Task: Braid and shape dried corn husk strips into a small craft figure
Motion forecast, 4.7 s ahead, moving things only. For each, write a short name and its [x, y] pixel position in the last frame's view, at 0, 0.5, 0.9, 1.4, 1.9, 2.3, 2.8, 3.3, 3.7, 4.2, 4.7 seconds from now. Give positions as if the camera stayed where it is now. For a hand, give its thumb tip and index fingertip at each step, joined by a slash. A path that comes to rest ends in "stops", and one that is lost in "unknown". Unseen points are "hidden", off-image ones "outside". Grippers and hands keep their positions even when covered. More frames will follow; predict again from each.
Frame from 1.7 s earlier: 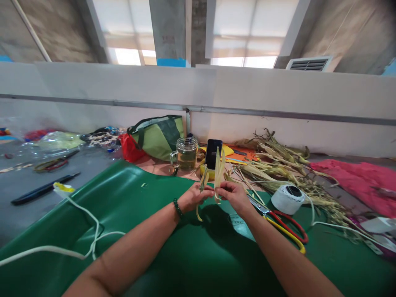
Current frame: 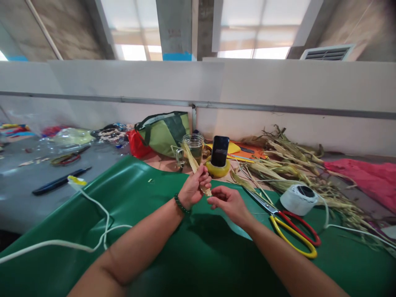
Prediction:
bunch of dried corn husk strips: [197, 171] [200, 171] [201, 168] [204, 170] [204, 170] [205, 172] [207, 173] [212, 173] [214, 168] [215, 170] [218, 173]
left hand: [206, 161]/[207, 172] [211, 165]/[211, 173] [207, 161]/[206, 176] [203, 161]/[210, 178] [206, 162]/[211, 180] [211, 164]/[212, 179] [215, 170]/[215, 180] [217, 171]/[220, 184] [216, 171]/[217, 183] [216, 174]/[220, 178] [219, 172]/[228, 173]
right hand: [206, 199]/[210, 195] [209, 198]/[216, 197] [212, 197]/[210, 198] [212, 200]/[206, 198] [211, 202]/[204, 201] [215, 196]/[211, 198] [218, 193]/[214, 195] [220, 198]/[216, 198] [230, 197]/[226, 198] [230, 200]/[226, 201] [222, 195]/[215, 195]

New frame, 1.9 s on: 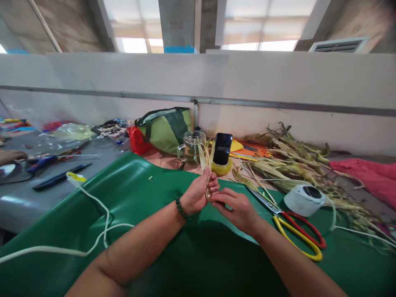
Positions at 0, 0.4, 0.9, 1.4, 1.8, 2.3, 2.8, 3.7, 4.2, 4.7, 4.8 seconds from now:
bunch of dried corn husk strips: [207, 169] [207, 171] [210, 172] [214, 172] [217, 167] [218, 170] [221, 172] [198, 166] [204, 170] [206, 171] [209, 172]
left hand: [209, 161]/[213, 179] [213, 163]/[214, 178] [218, 169]/[218, 179] [220, 170]/[222, 184] [219, 170]/[220, 182] [219, 173]/[223, 177] [222, 171]/[231, 173] [203, 166]/[210, 184] [212, 173]/[217, 190] [215, 175]/[216, 192] [217, 177]/[221, 193]
right hand: [213, 202]/[206, 200] [217, 195]/[213, 197] [221, 193]/[216, 195] [223, 198]/[218, 198] [234, 198]/[229, 198] [234, 201]/[230, 202] [225, 195]/[218, 195] [224, 191]/[225, 199] [217, 198]/[218, 207] [218, 195]/[217, 204] [216, 197]/[217, 203]

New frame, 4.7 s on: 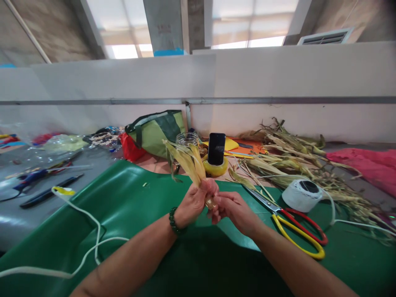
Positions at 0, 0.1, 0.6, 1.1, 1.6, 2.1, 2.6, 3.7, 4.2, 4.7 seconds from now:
bunch of dried corn husk strips: [197, 174] [200, 175] [189, 176] [194, 178] [194, 178] [193, 177] [192, 176] [194, 175] [197, 178] [192, 177]
left hand: [204, 178]/[209, 195] [208, 180]/[214, 196] [194, 161]/[195, 184] [203, 164]/[198, 188] [203, 163]/[197, 185] [203, 164]/[197, 185] [197, 163]/[195, 182] [201, 164]/[198, 183] [203, 167]/[203, 185] [198, 164]/[195, 183]
right hand: [211, 199]/[211, 207] [209, 201]/[211, 207] [203, 209]/[206, 216] [203, 208]/[205, 219] [206, 221]/[213, 207] [201, 221]/[215, 206] [206, 208]/[208, 207] [207, 212]/[199, 208] [206, 210]/[208, 215] [213, 200]/[212, 205]

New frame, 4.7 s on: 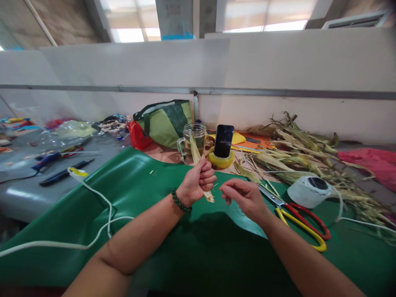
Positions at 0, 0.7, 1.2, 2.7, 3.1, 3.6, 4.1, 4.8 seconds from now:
bunch of dried corn husk strips: [199, 166] [199, 167] [196, 164] [218, 191] [242, 175] [236, 175] [232, 178] [237, 183]
left hand: [205, 154]/[202, 171] [210, 155]/[202, 177] [204, 150]/[199, 172] [240, 195]/[240, 188] [249, 183]/[246, 181] [249, 176]/[234, 181] [249, 179]/[234, 182] [255, 186]/[238, 188]
right hand: [221, 188]/[218, 193] [209, 210]/[212, 212] [205, 206]/[211, 211] [232, 177]/[239, 183] [241, 168]/[244, 172] [250, 161]/[248, 166] [260, 151]/[258, 153] [277, 147]/[267, 150]

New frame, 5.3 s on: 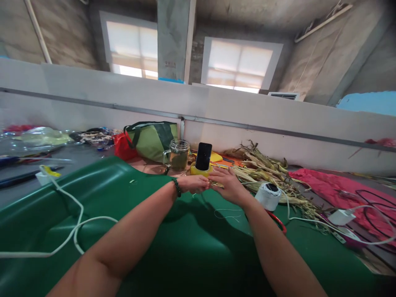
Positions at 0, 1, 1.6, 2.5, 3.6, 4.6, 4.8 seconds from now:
bunch of dried corn husk strips: [200, 186] [201, 180] [197, 184] [198, 182] [199, 189] [196, 184] [196, 172]
left hand: [217, 187]/[206, 188] [212, 175]/[208, 178] [205, 165]/[203, 169] [212, 170]/[209, 173] [214, 177]/[214, 179] [219, 181]/[214, 188] [208, 166]/[204, 173]
right hand: [214, 185]/[207, 181] [219, 171]/[214, 171] [218, 189]/[223, 192] [212, 174]/[211, 175] [215, 171]/[210, 165] [216, 170]/[217, 174] [209, 174]/[210, 179]

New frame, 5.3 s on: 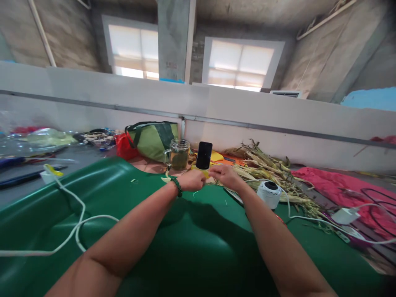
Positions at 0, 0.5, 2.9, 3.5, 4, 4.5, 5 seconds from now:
bunch of dried corn husk strips: [191, 179] [188, 174] [188, 164] [191, 165] [195, 166] [193, 174] [189, 171]
scissors with red and yellow handles: [243, 205] [243, 205] [307, 259] [281, 227] [276, 223] stops
left hand: [207, 178]/[200, 183] [208, 175]/[201, 178] [194, 148]/[194, 155] [198, 153]/[197, 158] [203, 155]/[202, 162] [208, 162]/[205, 169] [200, 162]/[200, 169]
right hand: [206, 175]/[209, 180] [207, 177]/[211, 180] [333, 291]/[321, 274] [281, 224]/[270, 221] unknown

